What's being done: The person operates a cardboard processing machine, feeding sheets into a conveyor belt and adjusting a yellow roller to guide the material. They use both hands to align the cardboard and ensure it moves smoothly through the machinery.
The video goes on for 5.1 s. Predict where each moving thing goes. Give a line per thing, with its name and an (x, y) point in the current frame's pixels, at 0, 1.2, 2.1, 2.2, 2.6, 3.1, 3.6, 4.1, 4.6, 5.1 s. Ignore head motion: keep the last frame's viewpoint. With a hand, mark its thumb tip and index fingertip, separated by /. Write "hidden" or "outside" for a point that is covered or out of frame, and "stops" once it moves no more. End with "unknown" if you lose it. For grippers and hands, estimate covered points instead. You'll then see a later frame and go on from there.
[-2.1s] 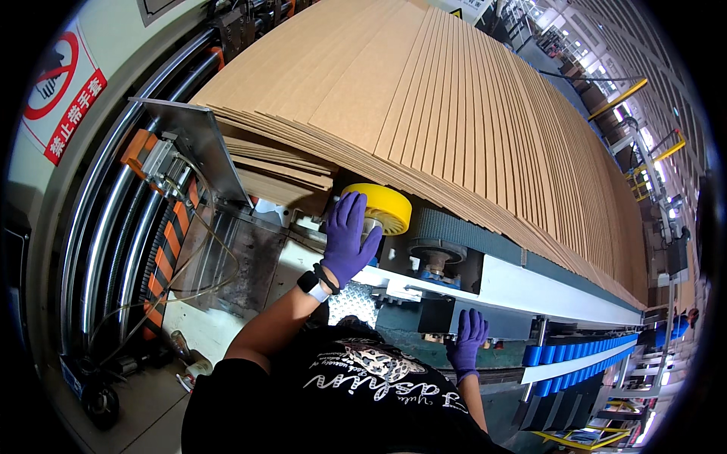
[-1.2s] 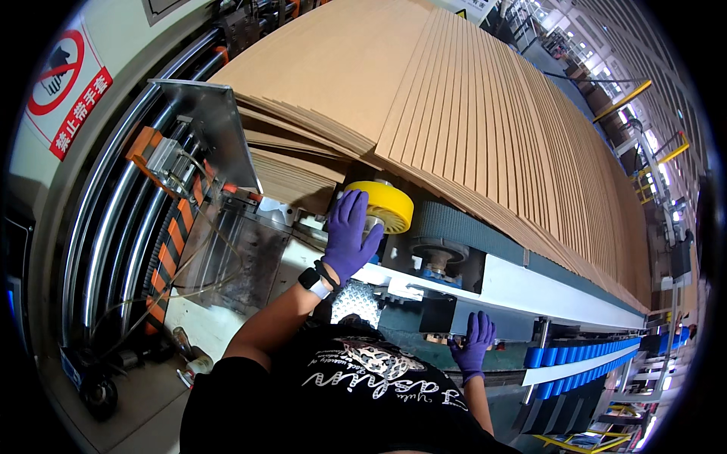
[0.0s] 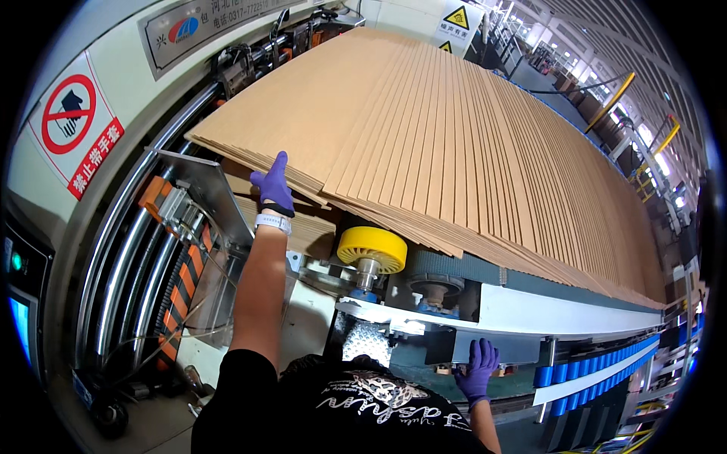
left hand: (286, 158)/(263, 157) (274, 209)/(280, 205) (330, 261)/(333, 255) (331, 259)/(333, 251) (346, 264)/(341, 253) (352, 270)/(347, 262) (354, 271)/(351, 264) (292, 228)/(295, 226) (296, 209)/(308, 216) (322, 210)/(335, 220)

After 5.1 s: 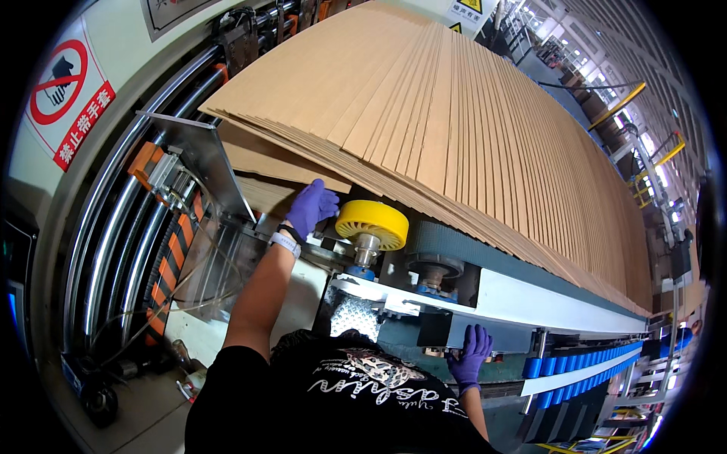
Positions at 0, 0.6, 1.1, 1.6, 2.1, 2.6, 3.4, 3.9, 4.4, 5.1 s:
left hand: (319, 180)/(331, 191) (273, 177)/(285, 186) (297, 141)/(283, 111) (295, 142)/(294, 133) (254, 142)/(273, 146) (279, 186)/(274, 170) (272, 116)/(250, 131) (271, 118)/(234, 137) (259, 184)/(258, 178) (294, 213)/(302, 214)

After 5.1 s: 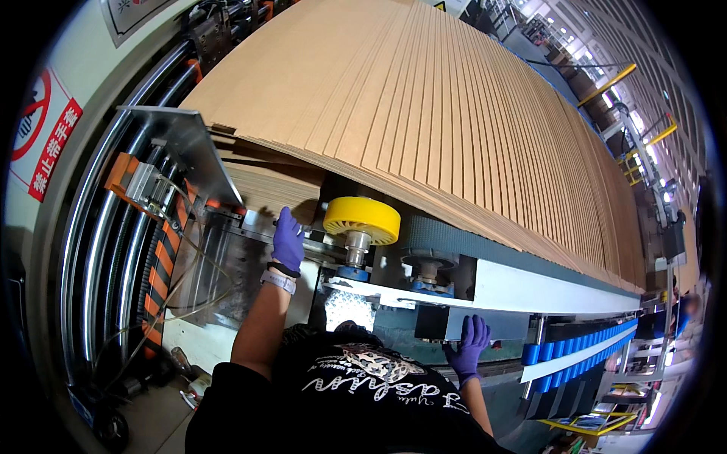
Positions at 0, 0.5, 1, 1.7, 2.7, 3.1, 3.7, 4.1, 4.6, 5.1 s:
overlapping stack of brown cardboard sheets: (420, 111) (428, 114) (441, 109) (494, 138) (503, 146) (436, 119) (415, 111) (454, 130) stops
left hand: (281, 211)/(289, 210) (288, 159)/(285, 146) (284, 147)/(273, 131) (258, 141)/(236, 129) (283, 137)/(269, 127) (283, 151)/(279, 137) (271, 145)/(275, 146) (285, 186)/(278, 161) (342, 242)/(333, 216) (419, 227)/(452, 193)
right hand: (445, 346)/(468, 317) (444, 347)/(466, 319) (438, 344)/(459, 317) (434, 340)/(459, 313) (438, 340)/(459, 313) (437, 340)/(460, 316) (442, 343)/(465, 317) (446, 343)/(468, 317) (438, 345)/(465, 318) (551, 276)/(560, 276)

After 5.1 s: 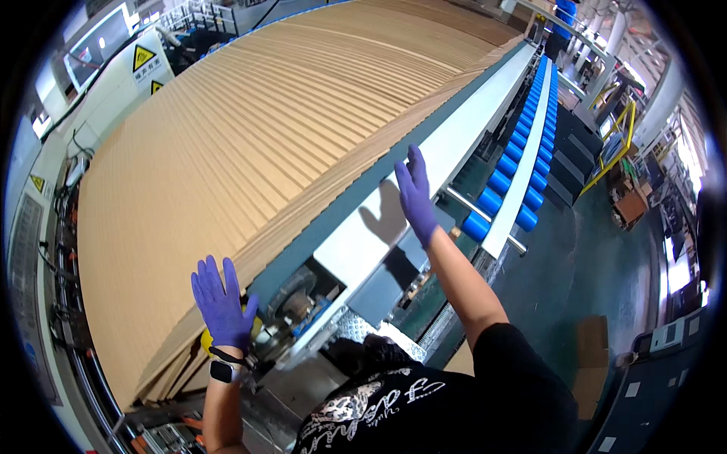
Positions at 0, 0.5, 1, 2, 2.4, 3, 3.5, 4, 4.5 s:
overlapping stack of brown cardboard sheets: (250, 153) (258, 134) (271, 131) (310, 92) (312, 88) (252, 134) (234, 155) (221, 171) (205, 202)
left hand: (249, 300)/(223, 264) (238, 297)/(224, 266) (243, 286)/(220, 253) (265, 261)/(227, 225) (262, 265)/(224, 230) (274, 259)/(236, 225) (275, 259)/(255, 213) (278, 249)/(261, 212) (198, 352)/(194, 352)
right hand: (390, 167)/(404, 149) (369, 129)/(392, 134) (410, 117)/(423, 122) (420, 88)/(433, 95) (419, 91)/(432, 95) (430, 91)/(431, 94) (369, 143)/(382, 136) (371, 126)/(366, 124) (328, 165)/(345, 155)

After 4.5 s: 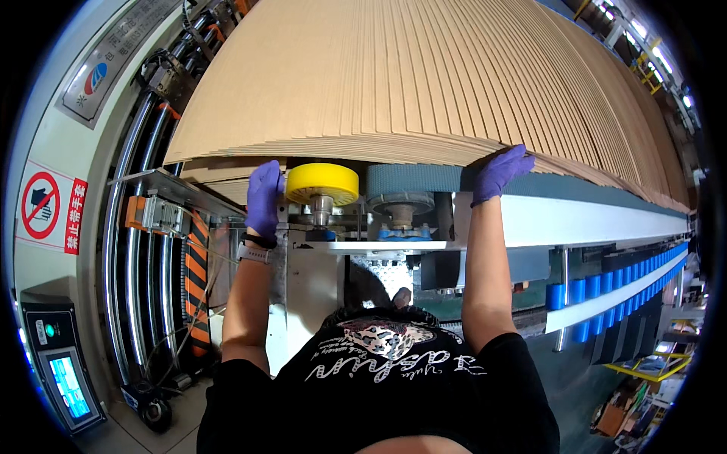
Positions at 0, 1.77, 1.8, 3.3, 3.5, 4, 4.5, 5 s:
overlapping stack of brown cardboard sheets: (398, 74) (405, 65) (403, 65) (396, 56) stops
left hand: (286, 171)/(282, 168) (250, 140)/(260, 130) (249, 140)/(265, 130) (344, 194)/(320, 167) (348, 196)/(321, 168) (352, 194)/(322, 166) stops
right hand: (520, 148)/(534, 155) (458, 291)/(474, 261) (459, 291)/(475, 261) (444, 294)/(471, 265) (445, 293)/(473, 265) stops

